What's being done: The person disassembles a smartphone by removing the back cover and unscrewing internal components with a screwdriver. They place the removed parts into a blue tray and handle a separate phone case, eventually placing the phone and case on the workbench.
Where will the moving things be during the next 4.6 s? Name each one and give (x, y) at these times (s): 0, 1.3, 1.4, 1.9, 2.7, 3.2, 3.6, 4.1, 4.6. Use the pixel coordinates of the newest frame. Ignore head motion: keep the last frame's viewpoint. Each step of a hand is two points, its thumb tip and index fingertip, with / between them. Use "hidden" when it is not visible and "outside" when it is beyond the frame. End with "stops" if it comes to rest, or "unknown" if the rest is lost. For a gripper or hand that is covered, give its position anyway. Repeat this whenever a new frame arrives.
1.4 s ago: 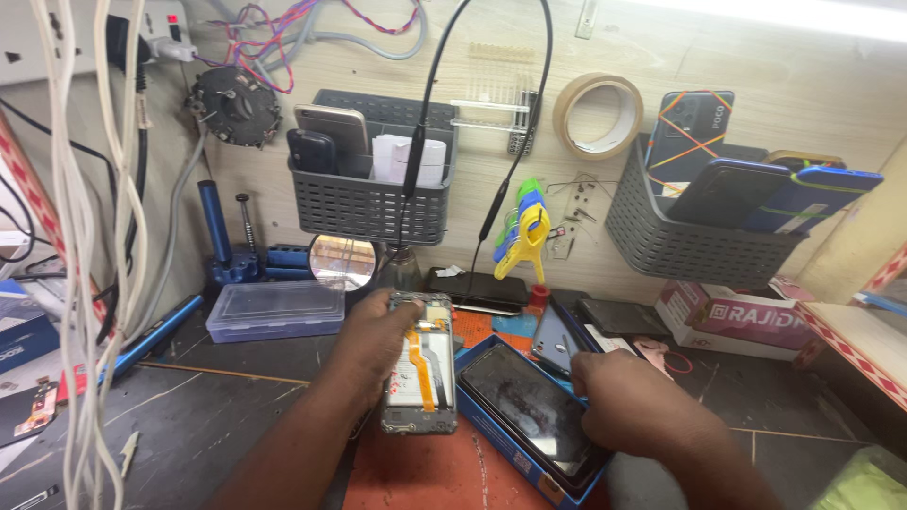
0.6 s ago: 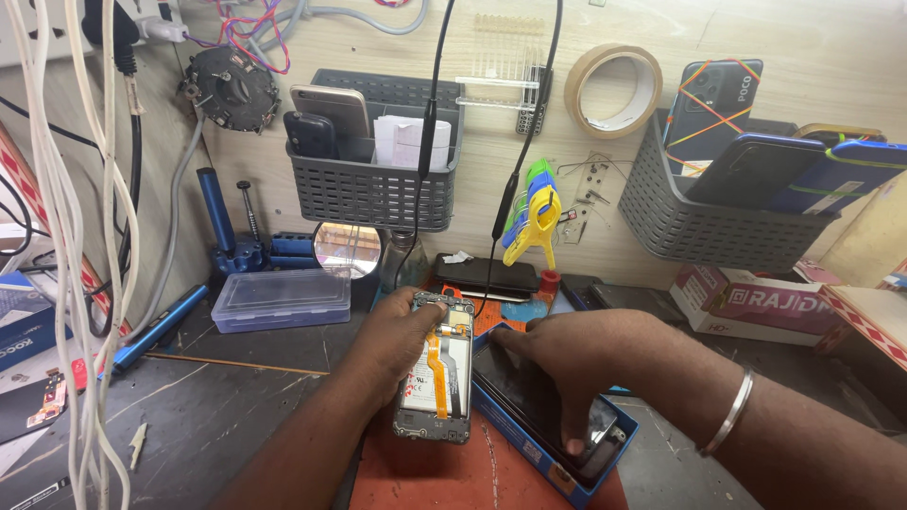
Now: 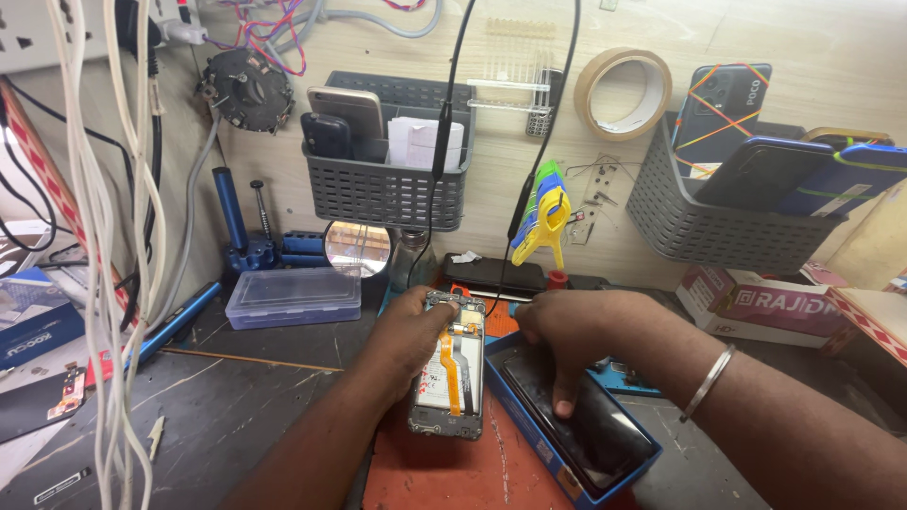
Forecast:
opened smartphone with exposed battery: (449, 366) (451, 364) (454, 364) (457, 367) (463, 386) (478, 402) (482, 401) stops
black phone display: (570, 412) (587, 402) (594, 399) (773, 399) (775, 428) stops
left hand: (454, 306)/(456, 302) (456, 306)/(456, 300) (457, 308)/(456, 302) (463, 308)/(463, 305) (465, 327)/(467, 321) (465, 340)/(468, 339) (470, 332)/(473, 342) (471, 353)/(483, 333) (476, 350)/(487, 333)
right hand: (571, 416)/(536, 342) (596, 388)/(578, 321) (588, 355)/(585, 319) (752, 317)/(736, 329) (606, 384)/(610, 380) (638, 419)/(638, 396) (646, 405)/(645, 405) (582, 340)/(592, 329) (578, 428)/(572, 385)

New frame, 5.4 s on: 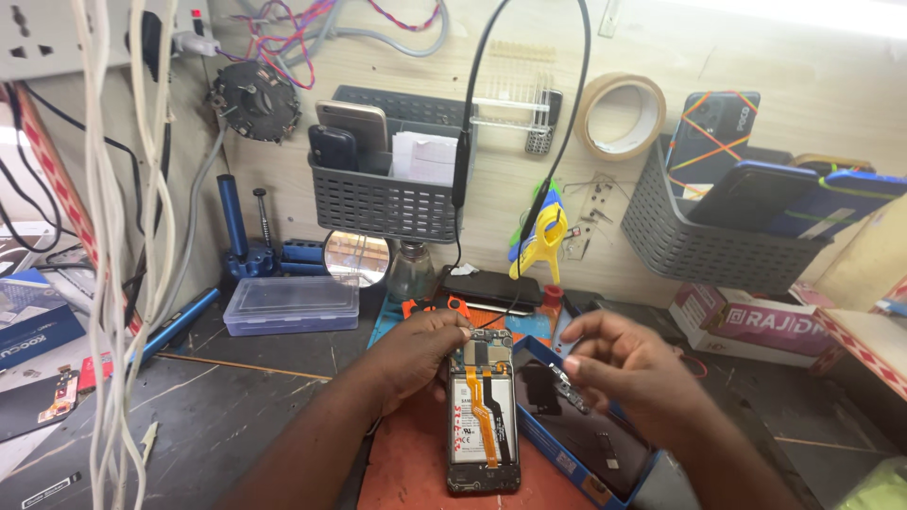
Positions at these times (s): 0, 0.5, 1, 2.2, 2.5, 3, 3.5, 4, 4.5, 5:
opened smartphone with exposed battery: (482, 409) (485, 410) (485, 409) (493, 411) (496, 410) (500, 412) (510, 410) (510, 412) (520, 416) (530, 419)
black motherboard cover plate: (539, 387) (539, 387) (553, 387) (498, 355) (499, 358) (502, 358) (517, 353) (521, 357) (525, 360) (538, 364)
left hand: (466, 331)/(474, 347) (466, 333)/(476, 348) (466, 327)/(475, 345) (465, 323)/(490, 345) (477, 348)/(501, 349) (475, 344)/(498, 351) (489, 363)/(513, 324) (494, 379)/(517, 324) (501, 368)/(526, 326) (513, 386)/(537, 332)
right hand: (568, 365)/(564, 346) (549, 402)/(546, 352) (542, 419)/(543, 363) (519, 391)/(517, 345) (513, 391)/(521, 347) (521, 381)/(522, 349) (537, 373)/(533, 345) (553, 352)/(537, 353) (553, 351)/(540, 354) (541, 360)/(535, 355)

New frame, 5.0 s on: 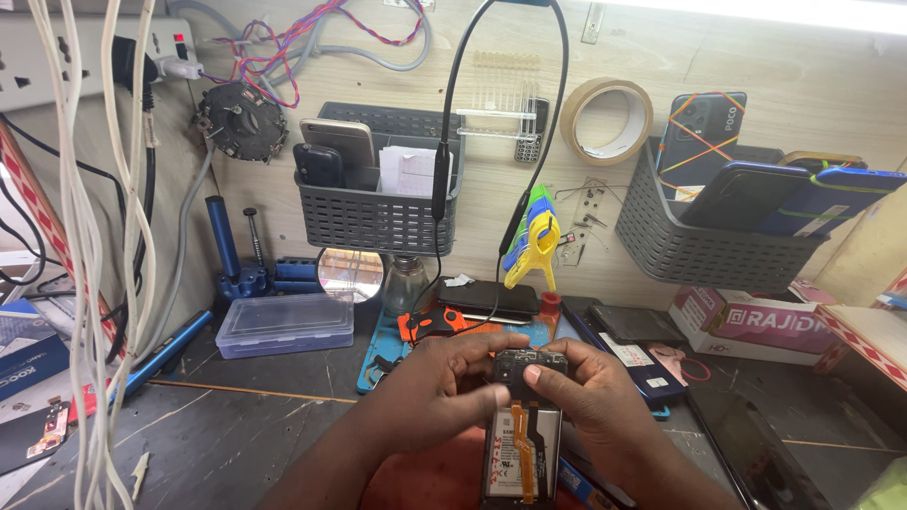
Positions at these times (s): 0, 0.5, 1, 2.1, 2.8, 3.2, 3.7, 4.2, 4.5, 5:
opened smartphone with exposed battery: (523, 432) (538, 439) (516, 423) (515, 429) (515, 430) (520, 429) (507, 421) (509, 429) (447, 399) (472, 421)
black motherboard cover plate: (529, 375) (537, 382) (517, 361) (512, 368) (508, 368) (508, 364) (508, 359) (510, 366) (476, 341) (503, 367)
left hand: (503, 400)/(526, 342) (509, 418)/(538, 350) (491, 384)/(508, 327) (485, 396)/(504, 332) (480, 398)/(502, 334) (486, 383)/(500, 332) (481, 377)/(500, 329) (490, 376)/(499, 355) (448, 338)/(460, 310) (476, 361)/(495, 330)
right hand: (533, 370)/(527, 365) (540, 372)/(528, 367) (550, 372)/(530, 357) (518, 386)/(528, 344) (524, 374)/(526, 359) (522, 385)/(527, 360) (527, 372)/(535, 331) (543, 373)/(533, 357) (579, 337)/(575, 327) (552, 365)/(530, 370)

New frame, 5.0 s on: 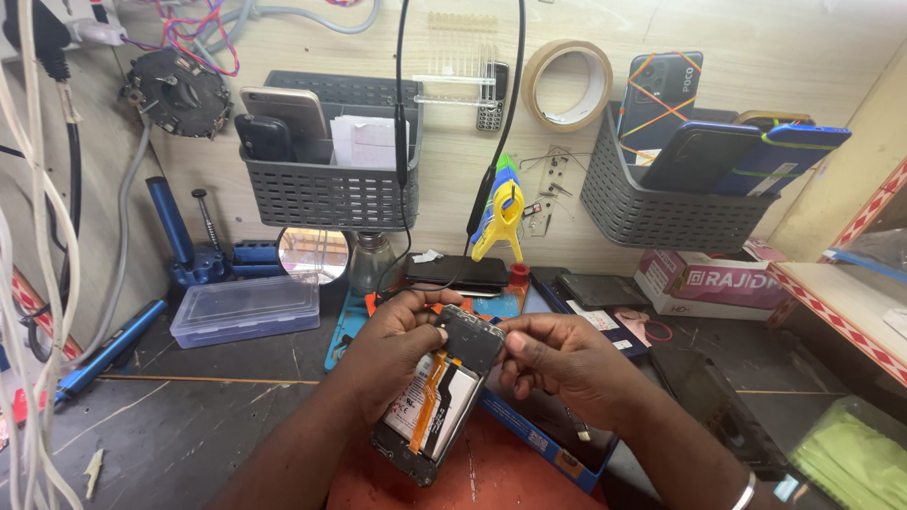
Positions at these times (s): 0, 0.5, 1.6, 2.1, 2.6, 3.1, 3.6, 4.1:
opened smartphone with exposed battery: (438, 394) (445, 394) (408, 400) (430, 430) (428, 441) stops
black motherboard cover plate: (469, 339) (475, 339) (437, 345) (433, 383) (428, 391) stops
silver precision screwdriver: (208, 221) (208, 221) (208, 221) (208, 221) (202, 193) (327, 230) (530, 291) (543, 321)
left hand: (443, 334)/(461, 302) (449, 336)/(470, 303) (419, 345)/(430, 320) (408, 376)/(407, 367) (279, 224)/(230, 213) (218, 192)/(191, 156) (534, 330)/(541, 319) (452, 393)/(444, 349)
right hand: (519, 334)/(497, 340) (518, 335)/(503, 347) (565, 315)/(564, 302) (546, 348)/(552, 335) (535, 317)/(559, 315) (536, 316)/(554, 313) (536, 350)/(516, 306) (528, 339)/(534, 278)

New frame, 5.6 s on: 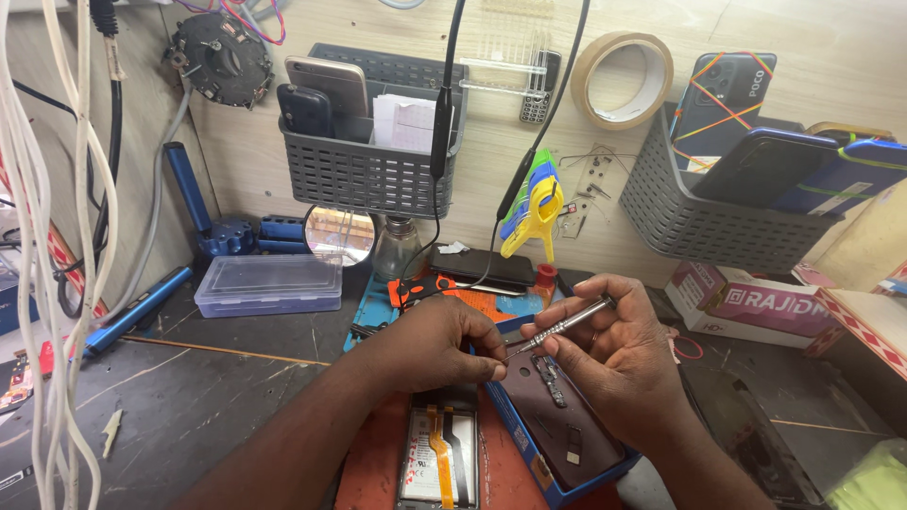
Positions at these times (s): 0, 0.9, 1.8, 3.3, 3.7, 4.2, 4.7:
silver precision screwdriver: (564, 324) (463, 343) (446, 353) (451, 374) (475, 351) (592, 309) (603, 294)
left hand: (499, 379)/(499, 372) (440, 389)/(426, 368) (439, 392)/(423, 370) (417, 388)/(429, 373) (422, 392)/(432, 380) (416, 401)/(432, 381) (511, 371)/(485, 358)
right hand: (553, 343)/(576, 292) (468, 360)/(461, 311) (453, 378)/(446, 323) (455, 364)/(440, 330) (474, 367)/(469, 302) (574, 321)/(577, 289) (577, 298)/(590, 269)

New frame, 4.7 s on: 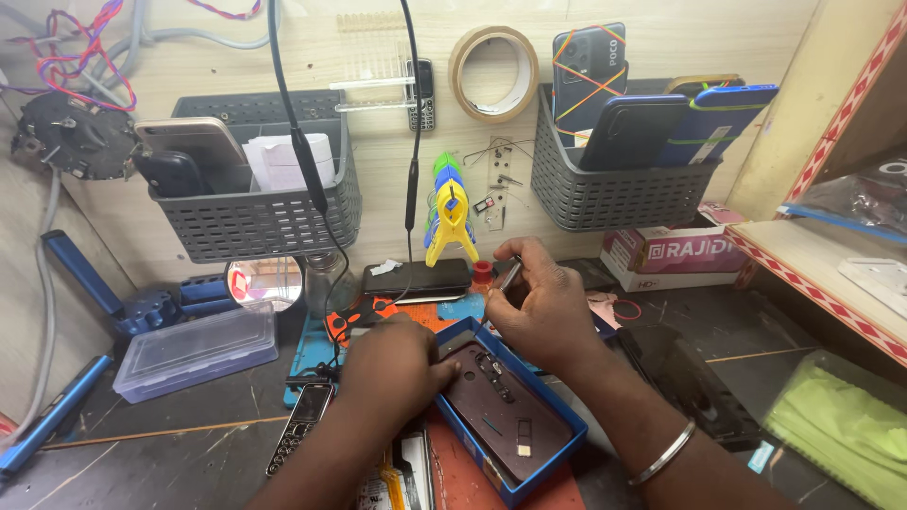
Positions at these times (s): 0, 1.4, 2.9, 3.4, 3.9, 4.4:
maroon phone back cover: (500, 411) (488, 362) hidden (142, 473) stops
silver precision screwdriver: (503, 286) (540, 267) (483, 313) (479, 313) (473, 315) (470, 320)
left hand: (452, 376)/(426, 370) (418, 325)/(423, 331) (261, 346)/(215, 317) (392, 365)/(386, 354) (427, 370)/(425, 359) (428, 371)/(426, 358)
right hand: (491, 293)/(497, 261) (524, 271)/(537, 240) (475, 321)/(484, 287) (474, 319)/(489, 295) (474, 318)/(489, 288) (466, 331)/(480, 297)

